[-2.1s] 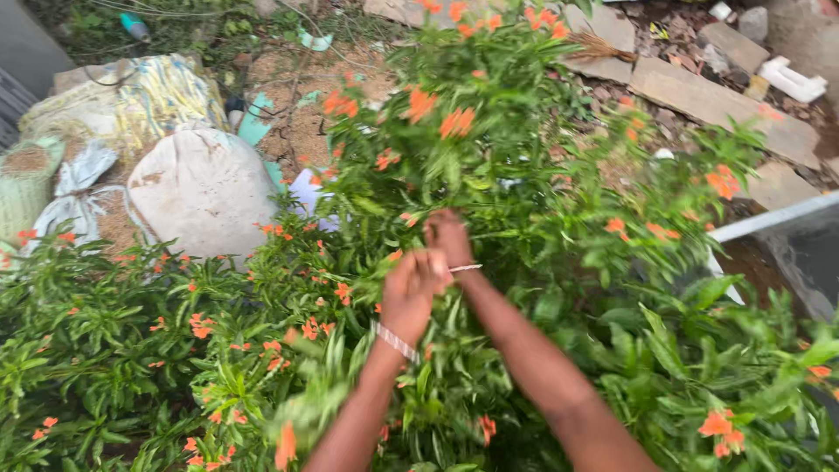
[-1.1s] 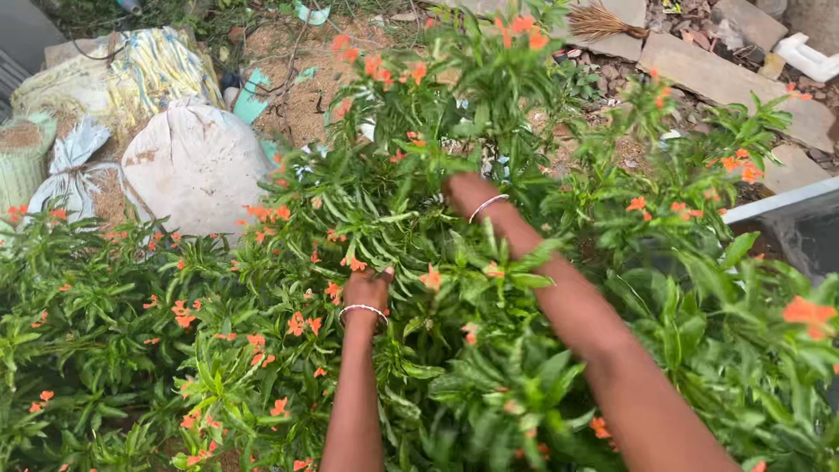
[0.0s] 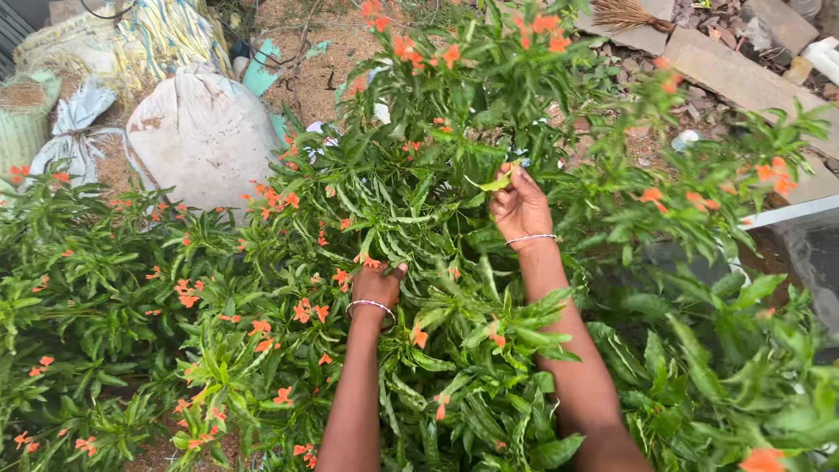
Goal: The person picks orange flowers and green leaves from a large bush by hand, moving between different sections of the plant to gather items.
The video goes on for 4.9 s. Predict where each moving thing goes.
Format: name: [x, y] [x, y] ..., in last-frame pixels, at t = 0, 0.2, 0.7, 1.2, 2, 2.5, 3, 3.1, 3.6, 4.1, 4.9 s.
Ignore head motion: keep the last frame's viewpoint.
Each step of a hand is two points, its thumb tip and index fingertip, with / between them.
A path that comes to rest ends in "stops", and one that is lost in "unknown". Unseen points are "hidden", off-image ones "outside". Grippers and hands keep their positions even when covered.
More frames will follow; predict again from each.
yellow-green leaf: [492, 184] [517, 147] hidden hidden hidden hidden hidden hidden hidden hidden hidden
left hand: [404, 267]/[384, 264] [408, 268]/[387, 264] [442, 245]/[426, 243] [481, 212]/[471, 193] [512, 203]/[500, 202] [624, 75]/[579, 42] [545, 235]/[546, 236] [545, 235]/[541, 226] [553, 203]/[513, 183] [588, 323]/[544, 271] [531, 267]/[531, 261]
right hand: [518, 173]/[509, 171] [540, 163]/[516, 151] [440, 243]/[430, 206] [626, 186]/[604, 191] [610, 229]/[612, 217] [547, 249]/[551, 234] [524, 257]/[537, 235] [522, 254]/[533, 235] [538, 270]/[556, 236] [586, 302]/[581, 268] [540, 282]/[543, 267]

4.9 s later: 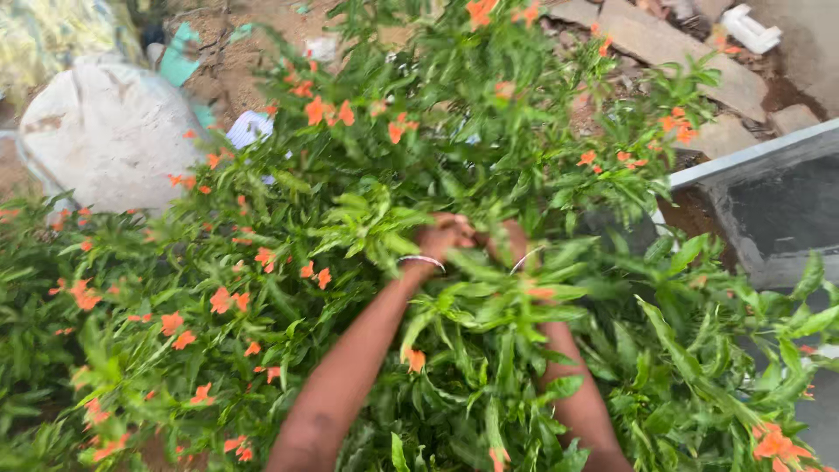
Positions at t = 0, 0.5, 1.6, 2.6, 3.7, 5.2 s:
left hand: [468, 232]/[468, 227] [424, 204]/[412, 184] [432, 216]/[429, 206] [407, 263]/[401, 242] [368, 92]/[353, 53] [361, 218]/[362, 198]
right hand: [481, 248]/[482, 233] [451, 256]/[460, 253] [463, 221]/[472, 228] [488, 36]/outside [435, 177]/[440, 154] [392, 198]/[393, 194]

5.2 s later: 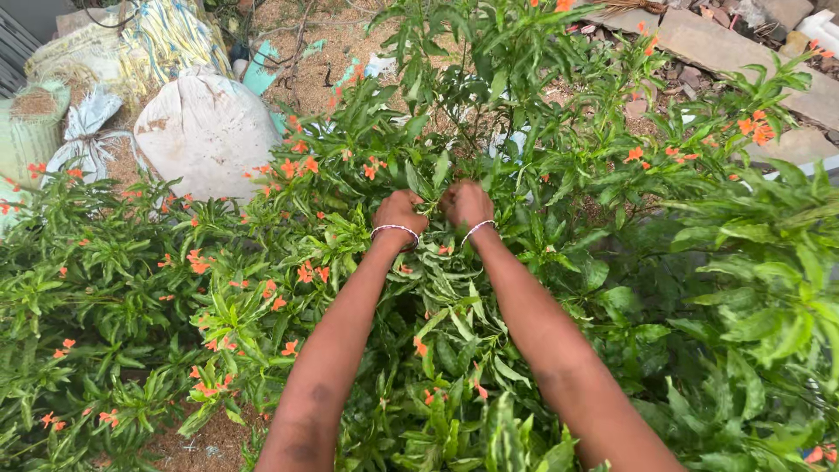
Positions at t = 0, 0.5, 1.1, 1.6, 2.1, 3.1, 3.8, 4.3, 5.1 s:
left hand: [418, 220]/[419, 201] [419, 224]/[419, 204] [418, 227]/[419, 205] [413, 246]/[413, 226] [415, 212]/[391, 159] [421, 226]/[427, 197] [415, 251]/[432, 233] stops
right hand: [446, 203]/[447, 199] [472, 179]/[483, 159] [446, 204]/[446, 200] [540, 33]/outside [437, 151]/[434, 147] [484, 145]/[476, 145] [478, 175]/[476, 176] [492, 171]/[493, 172] [483, 197]/[480, 189]

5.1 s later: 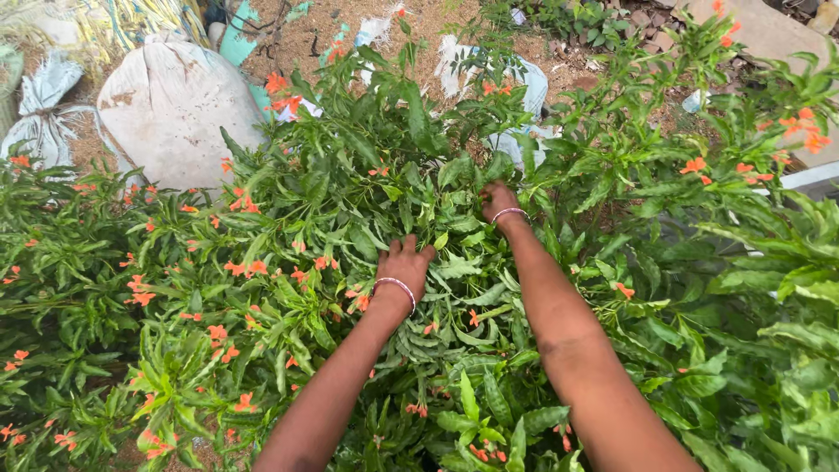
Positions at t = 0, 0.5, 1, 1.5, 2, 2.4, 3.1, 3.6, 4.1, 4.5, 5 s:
left hand: [410, 274]/[428, 254] [407, 274]/[425, 256] [405, 277]/[423, 261] [406, 277]/[425, 259] [403, 279]/[420, 258] [402, 279]/[419, 261] [408, 280]/[421, 261] [410, 274]/[423, 255] [426, 283]/[433, 266] [427, 296]/[439, 255] [426, 224]/[422, 215]
right hand: [486, 201]/[483, 192] [520, 167]/[536, 139] [475, 191]/[469, 185] [474, 185]/[482, 185] [455, 161]/[446, 160] [470, 175]/[471, 178] [466, 193]/[466, 193] [446, 243]/[439, 240] [418, 204]/[415, 198] [446, 264]/[453, 248] [446, 262]/[427, 251]

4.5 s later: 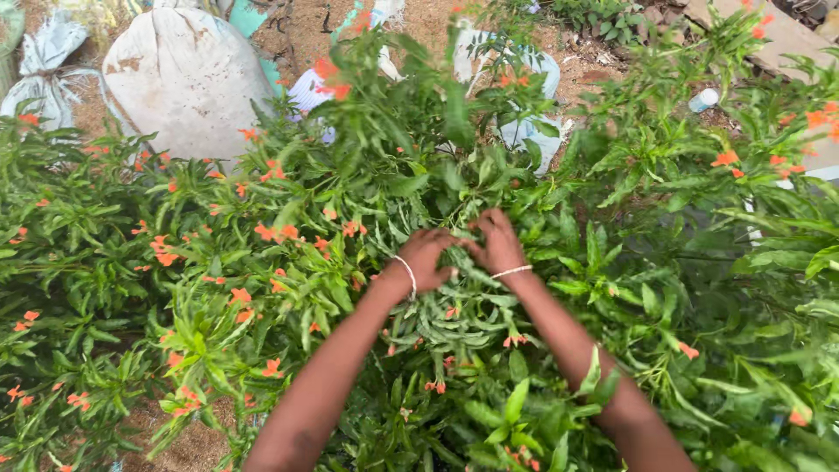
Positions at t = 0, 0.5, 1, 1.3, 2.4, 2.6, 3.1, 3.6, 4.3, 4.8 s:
left hand: [444, 274]/[457, 235] [444, 205]/[439, 197] [432, 180]/[419, 175] [410, 194]/[420, 175] [470, 253]/[481, 221] [475, 261]/[484, 226] [456, 271]/[471, 238] [456, 277]/[472, 241] [459, 284]/[475, 246] [460, 284]/[473, 245]
right hand: [463, 244]/[471, 229] [463, 243]/[445, 231] [473, 256]/[444, 232] [468, 256]/[439, 234] [496, 235]/[495, 238] [501, 165]/[499, 171] [490, 215]/[495, 192] [498, 201]/[492, 190] [488, 185]/[490, 188] [510, 184]/[524, 187]

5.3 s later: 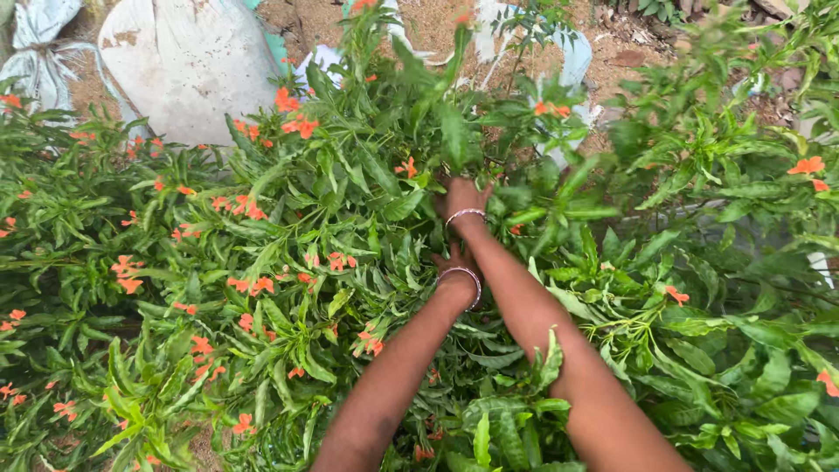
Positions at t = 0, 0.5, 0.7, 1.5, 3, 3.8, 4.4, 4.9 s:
left hand: [476, 307]/[485, 247] [476, 308]/[491, 264] [476, 307]/[492, 258] [433, 188]/[429, 179] [427, 237]/[428, 222] [456, 257]/[445, 257] [419, 256]/[417, 257] [498, 286]/[523, 265]
right hand: [439, 197]/[441, 180] [491, 169]/[494, 172] [449, 195]/[440, 169] [440, 208]/[443, 201] [467, 240]/[458, 231] [455, 247]/[448, 245] [464, 250]/[461, 254] [478, 248]/[469, 225]

